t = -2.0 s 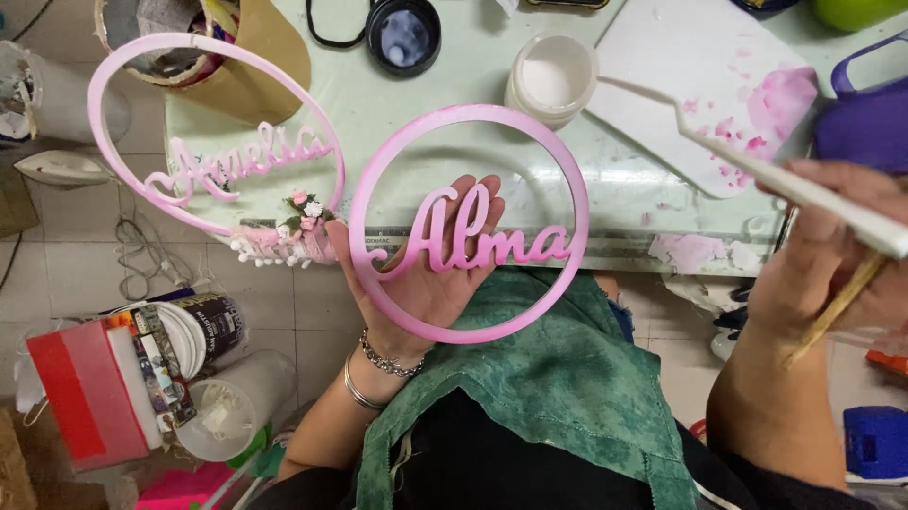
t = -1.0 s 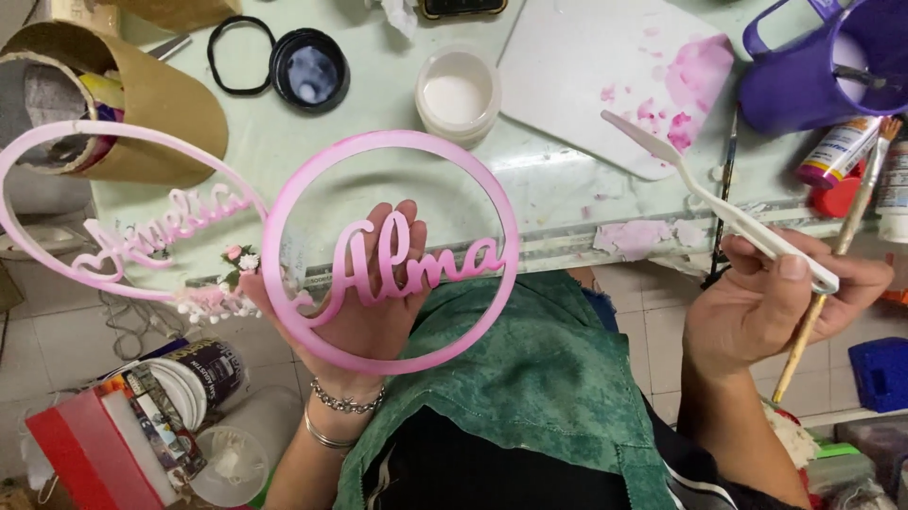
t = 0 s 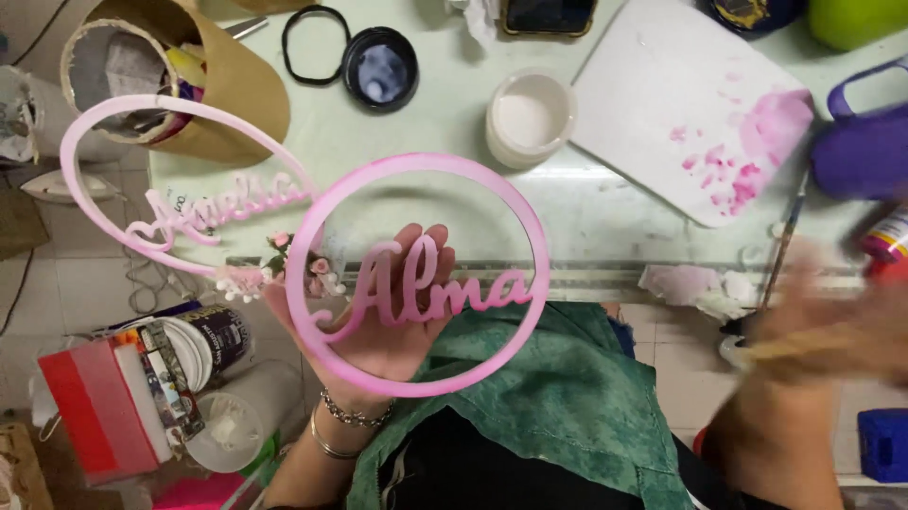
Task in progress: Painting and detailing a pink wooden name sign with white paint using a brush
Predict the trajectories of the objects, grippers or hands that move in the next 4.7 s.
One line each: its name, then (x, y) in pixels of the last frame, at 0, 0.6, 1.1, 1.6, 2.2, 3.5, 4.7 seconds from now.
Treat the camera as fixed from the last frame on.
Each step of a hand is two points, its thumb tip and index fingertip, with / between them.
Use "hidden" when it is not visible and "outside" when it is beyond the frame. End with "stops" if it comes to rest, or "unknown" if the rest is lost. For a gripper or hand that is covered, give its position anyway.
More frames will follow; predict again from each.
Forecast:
pink round "Alma" name sign: (417, 280) (396, 267) (382, 271) (382, 270) (389, 275) (392, 262) (409, 241)
wooden-handled paintbrush: (837, 331) (643, 92) (604, 87) (719, 180) (688, 211) (700, 229) (699, 343)
small open jar of white paint: (531, 116) (537, 138) (524, 147) (524, 137) stops
left hand: (264, 294)/(400, 241) (242, 291)/(377, 233) (223, 302)/(377, 223) (232, 303)/(353, 256) (232, 303)/(388, 224) (235, 293)/(390, 216) (249, 278)/(398, 190)

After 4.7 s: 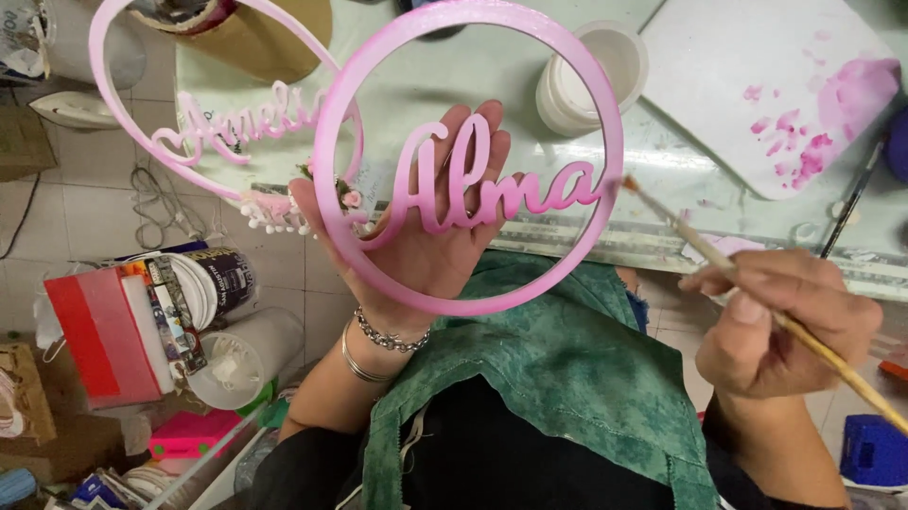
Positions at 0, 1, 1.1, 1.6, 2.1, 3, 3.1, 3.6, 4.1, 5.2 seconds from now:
wooden-handled paintbrush: (769, 307) (768, 291) (764, 282) (758, 303) (746, 302) (755, 286) (765, 260) (763, 280) (787, 283) (789, 272)
right hand: (742, 289)/(720, 275) (742, 284)/(721, 278) (740, 269)/(723, 259) (723, 273)/(705, 256) (696, 266)/(682, 250) (731, 263)/(702, 265) (736, 253)/(702, 254) (726, 254)/(702, 240) (752, 257)/(713, 275) (754, 279)/(721, 252)

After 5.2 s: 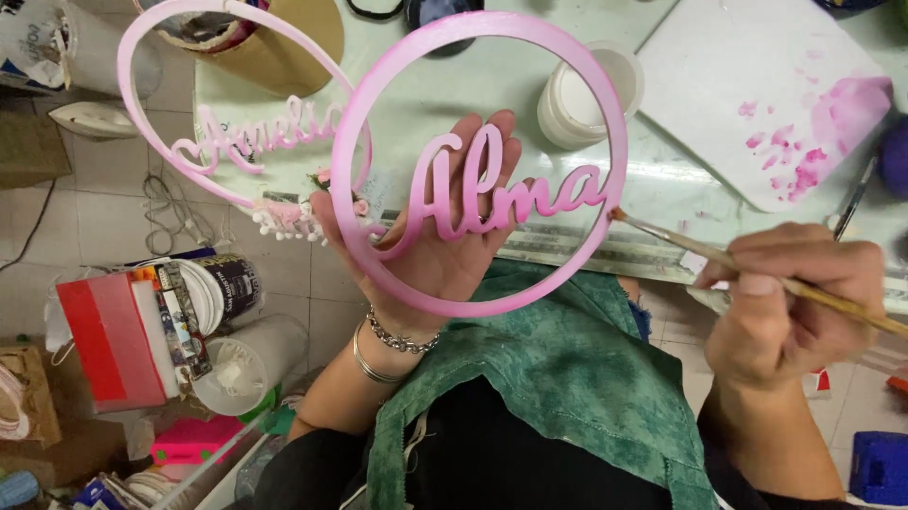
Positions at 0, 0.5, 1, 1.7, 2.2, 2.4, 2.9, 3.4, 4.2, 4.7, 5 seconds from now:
pink round "Alma" name sign: (480, 174) (497, 179) (508, 189) (525, 188) (531, 202) (531, 201) (540, 199) (539, 197) (527, 196) (537, 200) (546, 200)
wooden-handled paintbrush: (780, 280) (718, 287) (684, 308) (698, 325) (725, 262) (714, 278) (736, 269) (713, 273) (679, 317) (674, 316) (667, 308)
left hand: (309, 200)/(475, 122) (329, 198)/(494, 123) (352, 192)/(507, 138) (364, 196)/(531, 136) (375, 194)/(539, 148) (376, 193)/(539, 148) (391, 184)/(548, 146) (389, 181)/(550, 144) (385, 181)/(518, 164) (397, 183)/(529, 160) (403, 179)/(542, 157)
right hand: (747, 287)/(716, 262) (713, 275)/(704, 259) (640, 281)/(622, 279) (648, 301)/(633, 295) (696, 250)/(656, 254) (684, 255)/(653, 250) (699, 247)/(665, 248) (686, 257)/(660, 249) (640, 292)/(619, 291) (631, 290)/(609, 290) (627, 285)/(612, 282)

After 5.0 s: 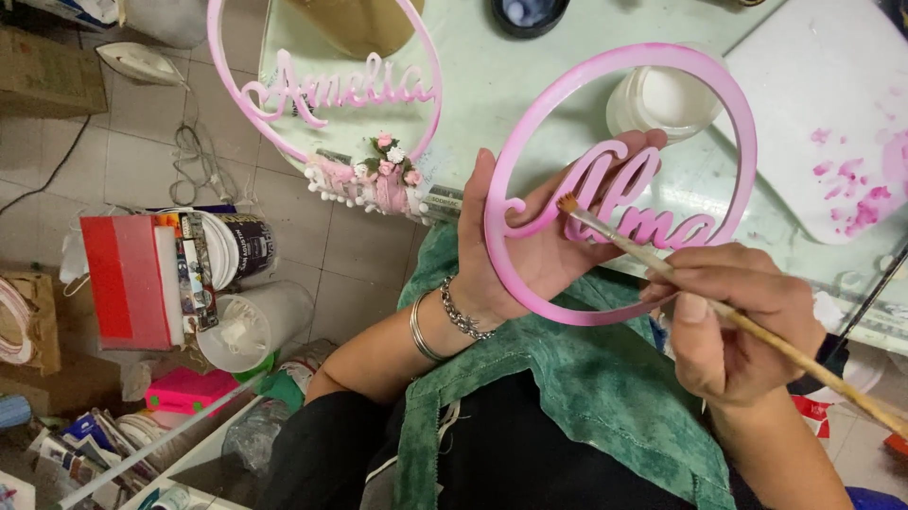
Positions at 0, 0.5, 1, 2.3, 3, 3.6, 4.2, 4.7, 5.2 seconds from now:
pink round "Alma" name sign: (620, 193) (620, 195) (621, 195) (614, 188) (611, 179) (606, 174) stops
wooden-handled paintbrush: (735, 316) (753, 312) (667, 376) (790, 317) (788, 325) (788, 339) (814, 304) (814, 328) (796, 356)
left hand: (479, 151)/(621, 151) (485, 152)/(635, 147) (489, 152)/(635, 146) (469, 155)/(630, 136) (462, 150)/(622, 126) (457, 151)/(623, 123) (450, 151)/(614, 121) (445, 151)/(612, 114) (450, 147)/(607, 115)
right hand: (696, 287)/(677, 283) (713, 286)/(699, 261) (617, 353)/(613, 325) (741, 286)/(703, 290) (754, 297)/(721, 296) (743, 311)/(716, 306) (784, 283)/(745, 283) (772, 299)/(738, 296) (742, 319)/(728, 306)

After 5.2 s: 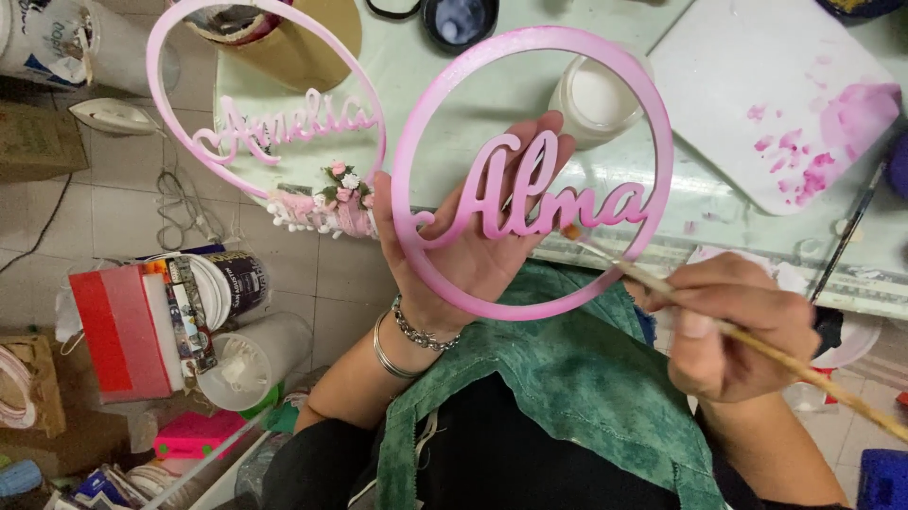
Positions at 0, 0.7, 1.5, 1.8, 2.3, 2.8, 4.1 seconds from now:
pink round "Alma" name sign: (532, 180) (515, 179) (405, 169) (415, 167) (461, 169) (471, 171) (471, 169)
wooden-handled paintbrush: (738, 333) (740, 307) (694, 135) (685, 154) (708, 307) (716, 329) (717, 334)
left hand: (379, 174)/(529, 123) (355, 190)/(513, 126) (235, 232)/(385, 120) (243, 226)/(396, 121) (292, 205)/(450, 117) (296, 209)/(459, 118) (319, 271)/(475, 128)
right hand: (684, 303)/(672, 292) (703, 283)/(685, 279) (657, 105)/(651, 111) (657, 120)/(647, 118) (674, 281)/(674, 266) (675, 302)/(666, 289) (678, 305)/(669, 295)

